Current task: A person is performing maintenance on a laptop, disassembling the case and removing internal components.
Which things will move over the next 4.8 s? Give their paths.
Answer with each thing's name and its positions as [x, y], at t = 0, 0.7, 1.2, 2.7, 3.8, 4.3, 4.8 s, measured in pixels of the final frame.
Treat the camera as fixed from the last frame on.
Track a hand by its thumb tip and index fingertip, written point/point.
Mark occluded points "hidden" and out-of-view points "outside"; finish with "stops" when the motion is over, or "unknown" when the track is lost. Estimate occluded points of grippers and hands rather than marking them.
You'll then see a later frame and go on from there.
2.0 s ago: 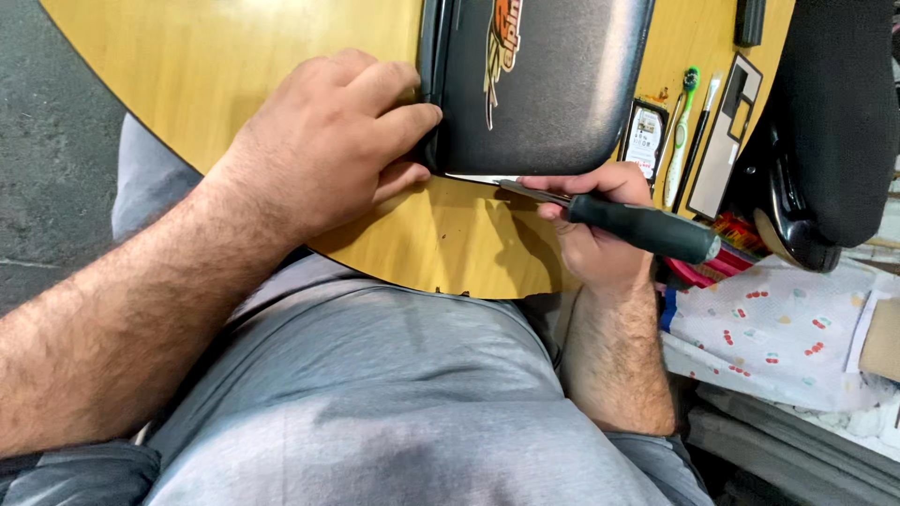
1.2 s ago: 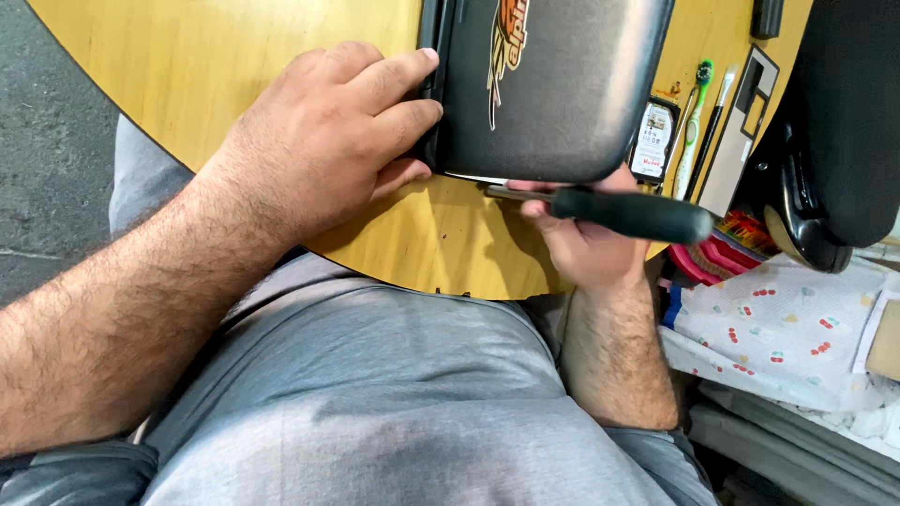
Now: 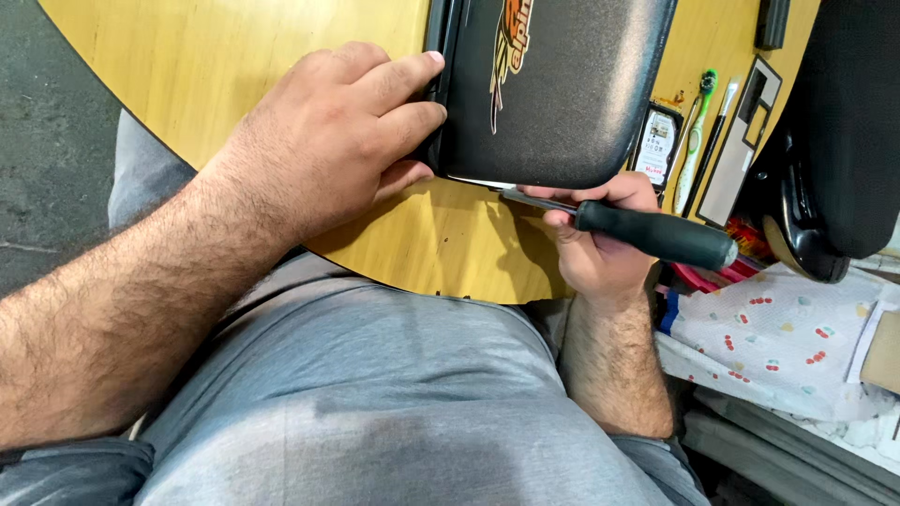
small laptop: [546, 90] [544, 88] [546, 87] [537, 64] [576, 89] stops
dark green-handled screwdriver: [627, 228] [626, 236] [625, 236] [645, 234] [635, 279] [635, 284] [641, 279]
left hand: [419, 171]/[428, 118] [420, 169]/[430, 119] [419, 167]/[428, 120] [443, 182]/[424, 135] [533, 227]/[534, 216] [538, 226]/[527, 220] [541, 222]/[523, 229]
right hand: [553, 219]/[587, 201] [554, 219]/[587, 206] [556, 223]/[589, 207] [548, 231]/[564, 224] [571, 249]/[605, 238] [571, 245]/[595, 243] [577, 243]/[591, 244]

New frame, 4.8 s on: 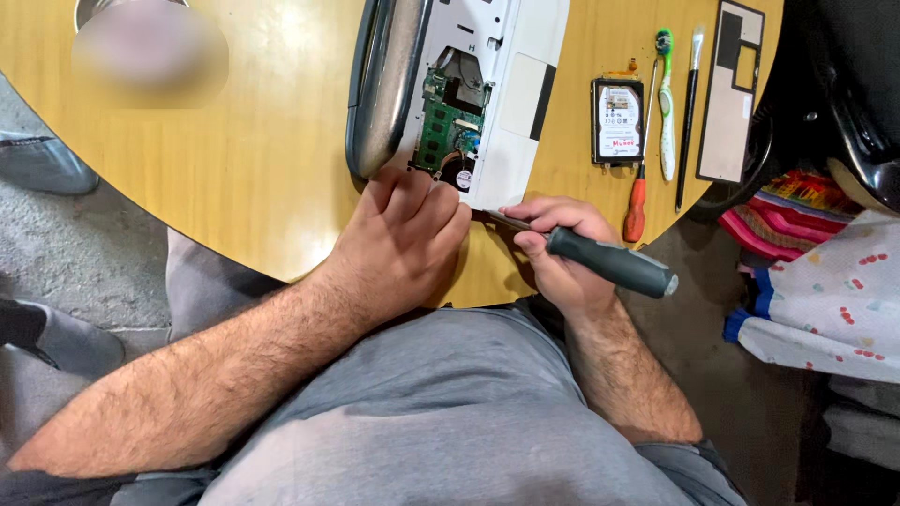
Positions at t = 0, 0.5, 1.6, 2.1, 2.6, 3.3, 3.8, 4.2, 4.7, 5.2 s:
small laptop: [453, 101] [453, 83] [451, 87] [448, 89] [441, 93] [446, 73] [454, 69] [455, 70] [454, 63] [441, 46]
dark green-handled screwdriver: [588, 253] [589, 252] [511, 314] [569, 194] [535, 295] [613, 291] [586, 280] [442, 282] [461, 268] [474, 258]
white laptop palmrest cover: [492, 98] [488, 89] [493, 92] [494, 90] [486, 90] [475, 80] [476, 79] [476, 76] [475, 77] [464, 82]
left hand: [457, 219]/[447, 229] [450, 225]/[462, 211] [458, 221]/[462, 212] [451, 224]/[461, 213] [450, 226]/[465, 215] [477, 194]/[457, 202] [466, 200]/[451, 198] [466, 199]/[453, 195] [464, 211]/[443, 191] [420, 218]/[409, 191]
right hand: [514, 232]/[535, 230] [513, 229]/[535, 228] [470, 256]/[493, 251] [491, 204]/[511, 201] [481, 249]/[498, 245] [538, 264]/[546, 248] [535, 249]/[536, 251] [454, 258]/[471, 249] [495, 245]/[490, 241] [513, 251]/[505, 242]

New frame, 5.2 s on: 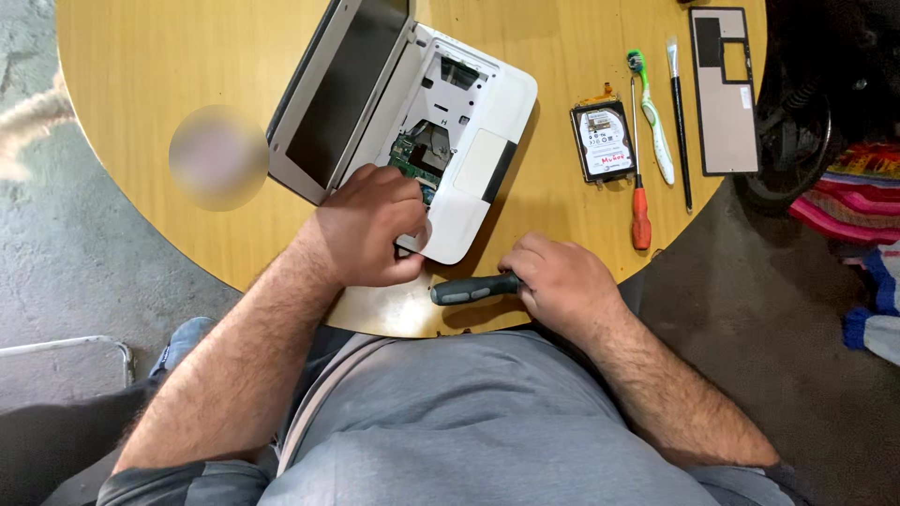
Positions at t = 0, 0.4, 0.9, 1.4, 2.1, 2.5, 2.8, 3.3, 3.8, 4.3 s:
small laptop: [405, 124] [398, 129] [400, 134] [400, 134] [400, 134] [400, 134] [400, 134] [407, 126] [492, 162] [487, 165]
dark green-handled screwdriver: [481, 288] [489, 293] [585, 302] [638, 294] [668, 305] [647, 308] [720, 268] [716, 114] [675, 111] [664, 133]
white laptop palmrest cover: [439, 143] [433, 155] [434, 163] [434, 163] [434, 163] [434, 163] [434, 163] [436, 171] [492, 208] [492, 208]
left hand: [420, 260]/[406, 239] [388, 266]/[384, 241] [520, 298]/[527, 273] [499, 279]/[502, 273] [516, 300]/[513, 293] [512, 322]/[512, 304] [436, 263]/[417, 246] [303, 146]/[299, 163] [377, 136]/[384, 139] [367, 184]/[381, 166]
right hand: [516, 277]/[507, 270] [530, 276]/[516, 267] [527, 282]/[548, 290] [575, 316]/[558, 300] [634, 322]/[590, 300] [605, 342]/[565, 315] [677, 300]/[627, 270] [701, 151]/[709, 150] [669, 138]/[681, 125] [621, 183]/[643, 153]

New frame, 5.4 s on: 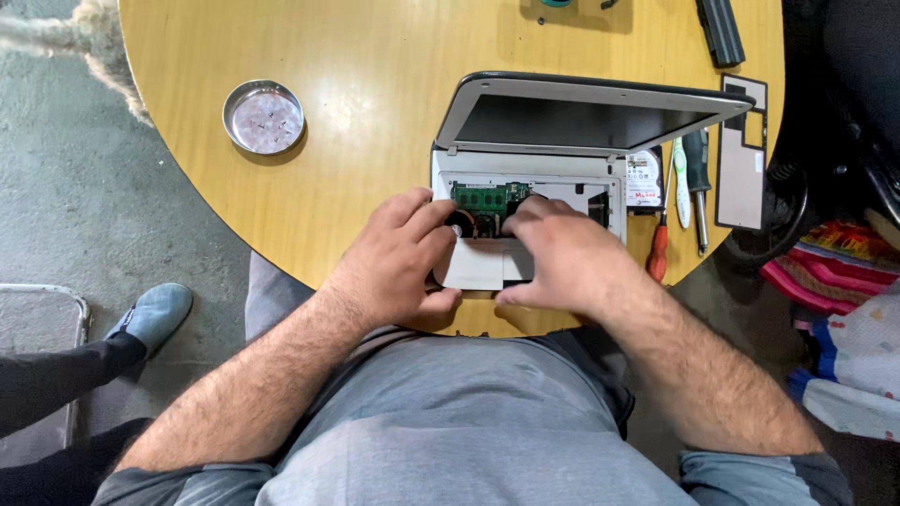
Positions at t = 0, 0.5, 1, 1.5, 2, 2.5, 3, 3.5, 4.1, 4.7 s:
small laptop: [534, 176] [536, 177] [535, 165] [507, 193] [507, 183] [519, 167] [518, 187] [502, 189] [482, 200] [475, 176]
white laptop palmrest cover: [523, 222] [524, 223] [517, 224] [500, 247] [497, 252] [501, 243] [490, 267] [486, 273] [478, 283] [460, 251]
left hand: [454, 291]/[449, 236] [455, 288]/[443, 237] [477, 292]/[446, 238] [417, 155]/[419, 165] [405, 136]/[419, 135] [408, 279]/[397, 178] [455, 315]/[427, 157] [418, 292]/[417, 166] [394, 263]/[384, 186] [358, 198]/[363, 160]
right hand: [506, 290]/[506, 241] [520, 300]/[528, 239] [514, 290]/[522, 233] [489, 321]/[497, 260] [481, 324]/[490, 268] [490, 323]/[503, 261] [507, 373]/[507, 289] [497, 370]/[502, 295] [497, 366]/[491, 300] [519, 337]/[536, 249]

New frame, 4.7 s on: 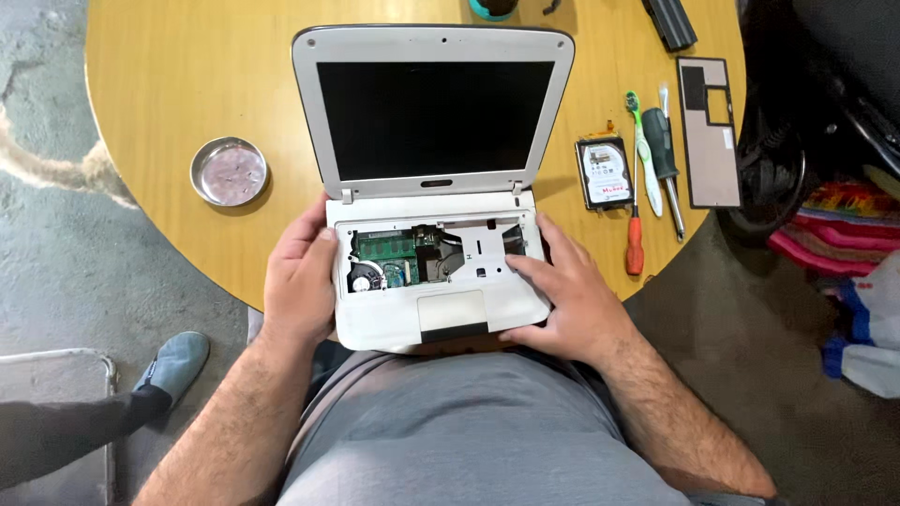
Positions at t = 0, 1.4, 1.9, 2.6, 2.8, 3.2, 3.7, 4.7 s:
white laptop palmrest cover: [436, 270] [434, 271] [434, 270] [434, 270] [435, 271] [439, 274] [437, 274] [313, 208]
left hand: [323, 235]/[325, 197] [355, 250]/[327, 202] [353, 248]/[326, 203] [439, 311]/[422, 256] [452, 349]/[444, 296] [450, 345]/[443, 295] [437, 352]/[444, 299] [369, 391]/[338, 283]
right hand: [502, 348]/[505, 258] [518, 332]/[526, 266] [545, 301]/[519, 256] [538, 300]/[519, 276] [541, 291]/[519, 276] [541, 281]/[522, 283] [542, 299]/[538, 290] [525, 354]/[532, 310]

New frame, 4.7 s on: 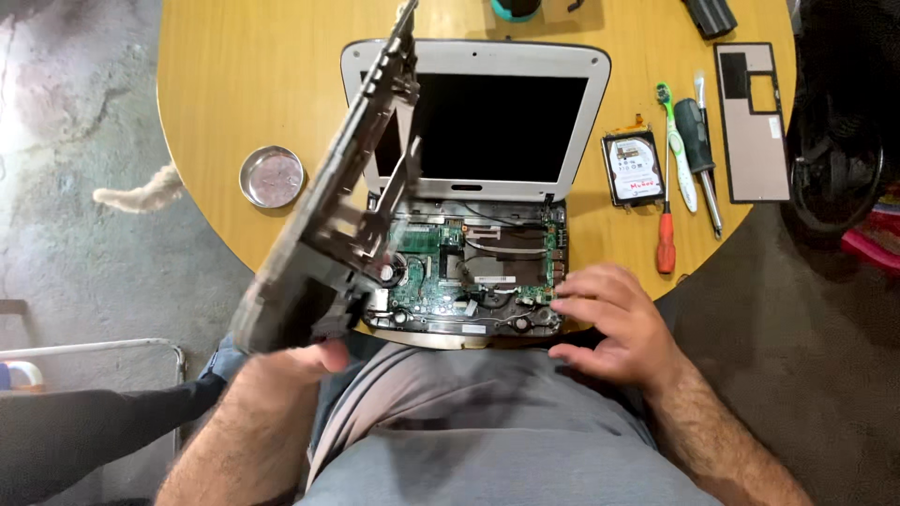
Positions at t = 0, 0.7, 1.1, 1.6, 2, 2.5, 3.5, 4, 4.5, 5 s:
white laptop palmrest cover: [335, 204] [620, 333] [683, 321] [392, 249] [180, 47] [344, 47] [310, 102] stops
left hand: [383, 373]/[358, 273] [548, 385]/[590, 350] [548, 362]/[533, 245] [244, 255]/[237, 259] [31, 69]/[62, 63] [264, 56]/[273, 71] [427, 342]/[391, 257] [439, 329]/[405, 260] stops
right hand: [544, 349]/[551, 305] [763, 373]/[732, 312] [843, 383]/[801, 366] [689, 320]/[615, 251] [639, 312]/[591, 263] [648, 275]/[607, 236] [560, 334]/[566, 279] [521, 298]/[520, 266] [506, 254]/[499, 260] [496, 263]/[492, 266]

